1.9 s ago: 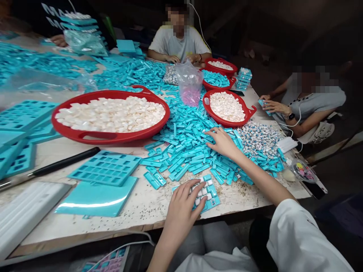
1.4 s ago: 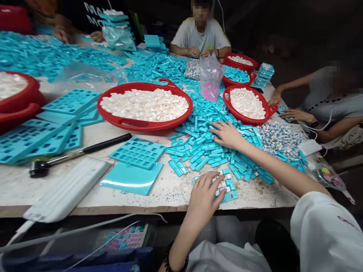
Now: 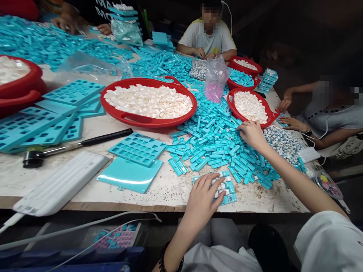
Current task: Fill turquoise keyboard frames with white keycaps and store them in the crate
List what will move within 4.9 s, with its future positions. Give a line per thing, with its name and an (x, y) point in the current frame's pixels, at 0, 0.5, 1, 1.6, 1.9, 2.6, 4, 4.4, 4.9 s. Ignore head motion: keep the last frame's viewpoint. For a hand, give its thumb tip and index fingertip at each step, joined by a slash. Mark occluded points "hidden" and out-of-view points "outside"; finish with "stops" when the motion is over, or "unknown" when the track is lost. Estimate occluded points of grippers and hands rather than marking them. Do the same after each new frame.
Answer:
turquoise keycap: hidden hidden hidden hidden hidden hidden (244, 148) (237, 169) (229, 191)
left hand: (223, 190)/(226, 180) (223, 191)/(226, 180) (223, 190)/(226, 180) (221, 188)/(225, 178) (221, 187)/(225, 178) (220, 188)/(224, 177) (219, 187)/(220, 177) (224, 191)/(224, 176) (225, 196)/(227, 190)
right hand: (241, 131)/(237, 131) (229, 131)/(225, 128) (238, 125)/(234, 124) (257, 151)/(251, 150) (251, 145)/(251, 146) (249, 158)/(245, 148) (244, 150)/(243, 148) (242, 171)/(239, 171) (234, 194)/(229, 187)

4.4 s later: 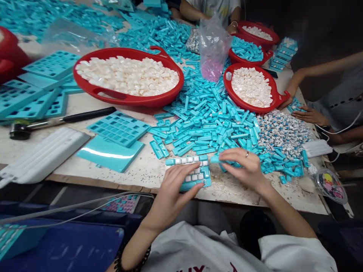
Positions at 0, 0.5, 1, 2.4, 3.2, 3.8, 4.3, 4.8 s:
turquoise keyboard with white keycaps: (189, 172) (187, 173) (186, 173) (186, 174) (181, 187) (182, 186) (185, 194) (184, 193)
turquoise keycap: (215, 159) (204, 182) (204, 184) (203, 185) (203, 191) (205, 186) (210, 195) (211, 199)
left hand: (198, 182)/(201, 166) (200, 187)/(204, 180) (198, 188)/(203, 183) (198, 197)/(208, 187) (166, 195)/(160, 166) (162, 192)/(165, 170) (164, 205)/(179, 207) (155, 201)/(158, 173)
right hand: (222, 161)/(217, 162) (211, 186)/(203, 178) (210, 186)/(202, 182) (211, 194)/(204, 181) (207, 196)/(205, 179) (208, 192)/(204, 175) (205, 190)/(208, 161) (190, 204)/(198, 178)

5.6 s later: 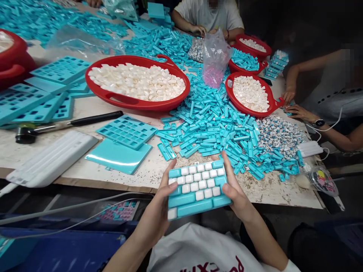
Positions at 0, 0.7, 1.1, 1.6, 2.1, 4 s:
turquoise keyboard with white keycaps: (199, 188) (207, 190) (219, 191) (206, 194) (204, 191) (185, 210)
turquoise keycap: (221, 200) (228, 195) (240, 185) (230, 200) (228, 206) (208, 228)
left hand: (178, 177)/(175, 163) (182, 176)/(194, 169) (192, 188)/(206, 183) (180, 178)/(189, 170) (179, 177)/(177, 158) (161, 199)/(162, 178)

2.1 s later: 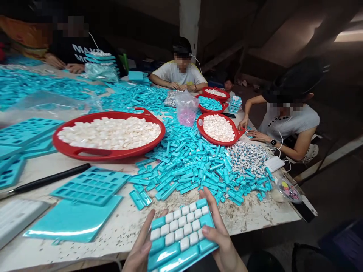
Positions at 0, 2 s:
turquoise keyboard with white keycaps: (181, 236) (160, 268)
turquoise keycap: (208, 245) outside
left hand: (153, 226)/(153, 204) (131, 262)/(134, 234)
right hand: (205, 229)/(204, 191) (188, 244)/(190, 213)

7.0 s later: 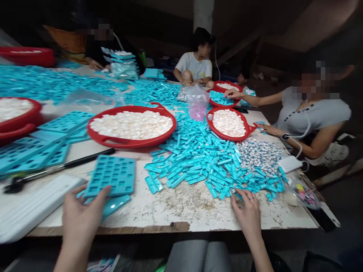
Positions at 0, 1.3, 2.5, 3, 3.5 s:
empty turquoise keyboard frame: (112, 176) (197, 207) (197, 209) stops
left hand: (114, 183)/(91, 185) (186, 195)/(188, 187) (188, 201)/(187, 187) (190, 201)/(188, 188) (190, 196)/(194, 190)
right hand: (235, 196)/(235, 191) (239, 192)/(240, 189) (188, 195)/(183, 189) (189, 197)/(185, 193) (191, 198)/(186, 195)

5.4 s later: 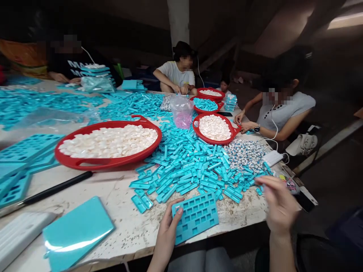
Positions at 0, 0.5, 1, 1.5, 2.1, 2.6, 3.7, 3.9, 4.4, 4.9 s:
left hand: (180, 206)/(182, 202) (184, 208)/(183, 198) (182, 209)/(182, 203) (183, 209)/(184, 199) (185, 212)/(187, 200) (185, 210)/(187, 201) (182, 207)/(188, 201) (182, 207)/(187, 202) (182, 208)/(186, 205) (179, 208)/(183, 202)

